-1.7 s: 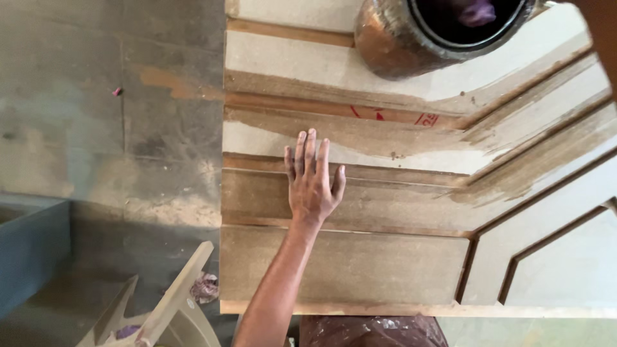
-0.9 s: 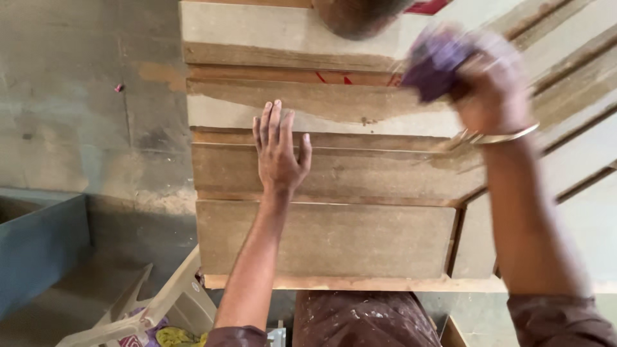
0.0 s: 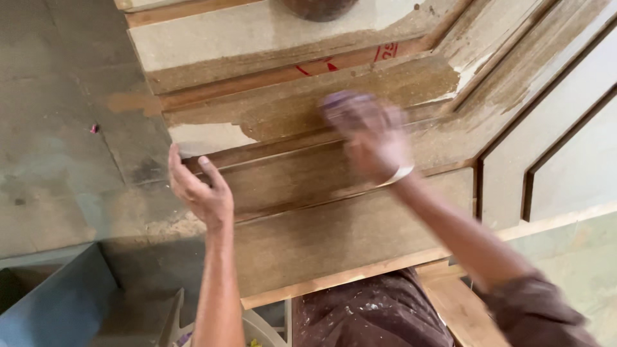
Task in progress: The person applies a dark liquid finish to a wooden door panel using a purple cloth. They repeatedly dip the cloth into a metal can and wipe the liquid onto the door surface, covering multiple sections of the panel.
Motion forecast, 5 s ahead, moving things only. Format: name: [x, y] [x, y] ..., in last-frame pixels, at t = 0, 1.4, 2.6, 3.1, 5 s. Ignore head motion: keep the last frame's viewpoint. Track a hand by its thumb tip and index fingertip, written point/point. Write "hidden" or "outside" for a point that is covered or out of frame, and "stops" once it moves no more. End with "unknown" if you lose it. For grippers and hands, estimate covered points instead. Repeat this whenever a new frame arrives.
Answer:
purple cloth: [342, 106] [175, 117] hidden [495, 33] outside
left hand: [200, 156]/[173, 145] [151, 186]/[158, 157] [422, 106]/[406, 83] [362, 135]/[346, 112] [401, 126]/[379, 100]
right hand: [359, 132]/[338, 103] [204, 149]/[167, 126] outside [500, 70]/[485, 42] [522, 2]/outside

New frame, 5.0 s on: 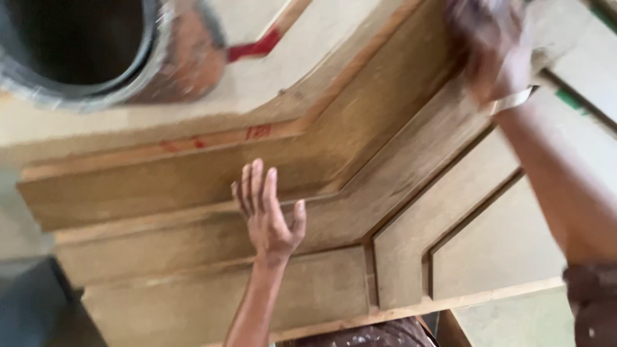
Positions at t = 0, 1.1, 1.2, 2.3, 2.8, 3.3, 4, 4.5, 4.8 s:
purple cloth: [472, 13] [243, 187] [343, 163] [502, 23] outside hidden hidden outside outside
left hand: [298, 198]/[269, 169] [82, 238]/[49, 222] [95, 232]/[63, 214] [331, 219]/[308, 180] [515, 132]/[507, 96] [520, 137]/[515, 94] outside outside outside
right hand: [460, 67]/[437, 45] [262, 211]/[232, 193] [348, 191]/[332, 159] [481, 66]/[477, 29] outside unknown

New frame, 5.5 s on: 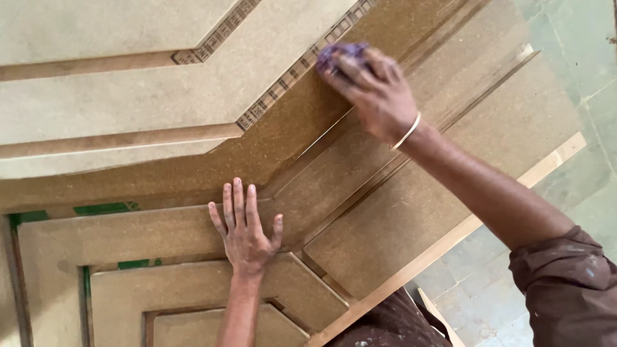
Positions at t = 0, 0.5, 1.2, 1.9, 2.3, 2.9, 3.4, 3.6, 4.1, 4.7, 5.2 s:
purple cloth: [340, 60] [383, 11] outside [63, 150] [6, 180] outside [225, 133] [122, 129] [216, 140] outside [349, 94]
left hand: [279, 213]/[251, 186] [266, 216]/[235, 190] [71, 297]/[8, 299] [47, 296]/[13, 283] [45, 312]/[16, 309] [66, 332]/[29, 335] [95, 286]/[52, 277] [102, 281]/[59, 271] [208, 239]/[177, 221] [228, 229]/[187, 205] [249, 230]/[211, 206]
right hand: [371, 91]/[334, 64] [374, 65]/[351, 25] outside [106, 180]/[50, 152] outside outside [245, 161]/[203, 131] [164, 162]/[107, 139] [261, 172]/[207, 153] [441, 27]/outside [362, 125]/[336, 94]

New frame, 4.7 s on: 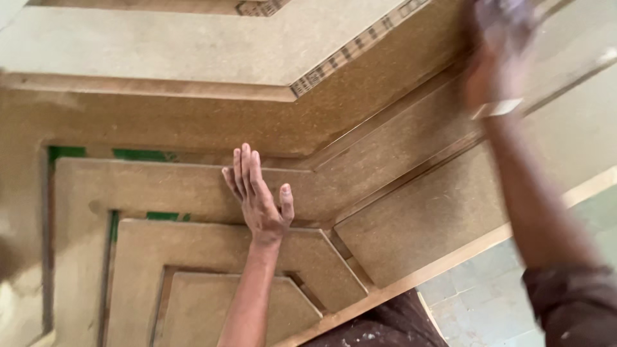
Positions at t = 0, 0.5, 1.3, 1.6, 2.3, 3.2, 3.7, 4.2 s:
purple cloth: [501, 17] [406, 89] [326, 187] outside outside outside outside outside
left hand: [284, 182]/[252, 153] [300, 189]/[268, 161] [269, 227]/[239, 206] outside outside outside outside outside
right hand: [502, 42]/[493, 2] [410, 120]/[396, 86] [337, 177]/[323, 140] outside outside outside outside outside

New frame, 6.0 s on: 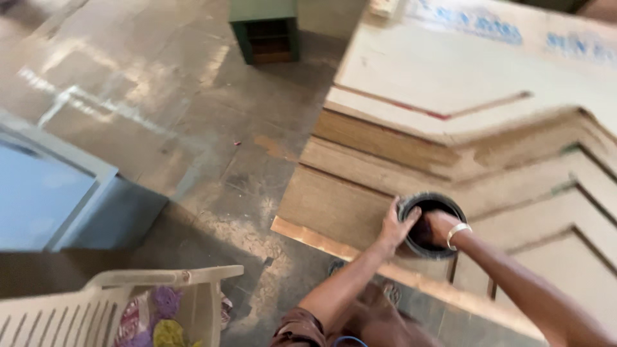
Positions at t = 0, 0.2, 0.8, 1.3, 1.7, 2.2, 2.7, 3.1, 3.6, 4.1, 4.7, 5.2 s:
purple cloth: [422, 229] [418, 230] [418, 234] [406, 223] [417, 225] [406, 220] [403, 218] [397, 216] [408, 231] [443, 212] [444, 242] [420, 263]
metal can of finish: [431, 227] [435, 233] [438, 237] [429, 226] [424, 222] [413, 214] [409, 209] [406, 204] [409, 210] [431, 216] outside outside
left hand: [415, 212]/[396, 197] [404, 203]/[397, 197] [395, 202]/[398, 201] [398, 199]/[398, 194] [391, 194]/[394, 192] [388, 189]/[392, 188] [387, 188]/[391, 187] [385, 193]/[390, 185] [383, 200]/[389, 188] [395, 197]/[395, 185] [438, 243]/[435, 238] [416, 260]/[411, 265]
right hand: [421, 238]/[424, 232] [418, 240]/[421, 230] [421, 237]/[425, 239] [408, 230]/[408, 221] [411, 233]/[417, 226] [403, 226]/[403, 219] [405, 222]/[403, 220] [396, 218]/[402, 220] [406, 230]/[400, 222] [451, 214]/[447, 205] [466, 251]/[456, 230] [436, 260]/[435, 252]

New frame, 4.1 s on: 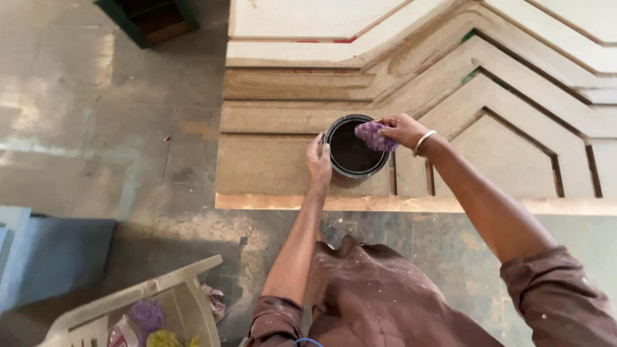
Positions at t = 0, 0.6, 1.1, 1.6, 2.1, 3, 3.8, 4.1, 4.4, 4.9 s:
purple cloth: [375, 136] [384, 163] [376, 192] [383, 187] [370, 193] [377, 196] [392, 122] [405, 123] [393, 133] [409, 104]
metal can of finish: [357, 149] [519, 96] [519, 96] [519, 96] [519, 96] [519, 96] [519, 96] [519, 96] [519, 96] hidden
left hand: [328, 145]/[323, 134] [381, 167]/[377, 163] [369, 193]/[368, 199] [380, 193]/[366, 189] [335, 186]/[341, 188] [354, 190]/[354, 188] [290, 181]/[285, 173] [274, 190]/[273, 183] [264, 202]/[257, 206] [238, 209]/[235, 203]
right hand: [382, 134]/[375, 127] [404, 162]/[388, 148] [388, 181]/[385, 175] [381, 163]/[371, 163] [388, 177]/[380, 168] [374, 176]/[363, 169] [483, 71]/[464, 80] [532, 22]/[515, 18] [495, 18]/[488, 13] outside

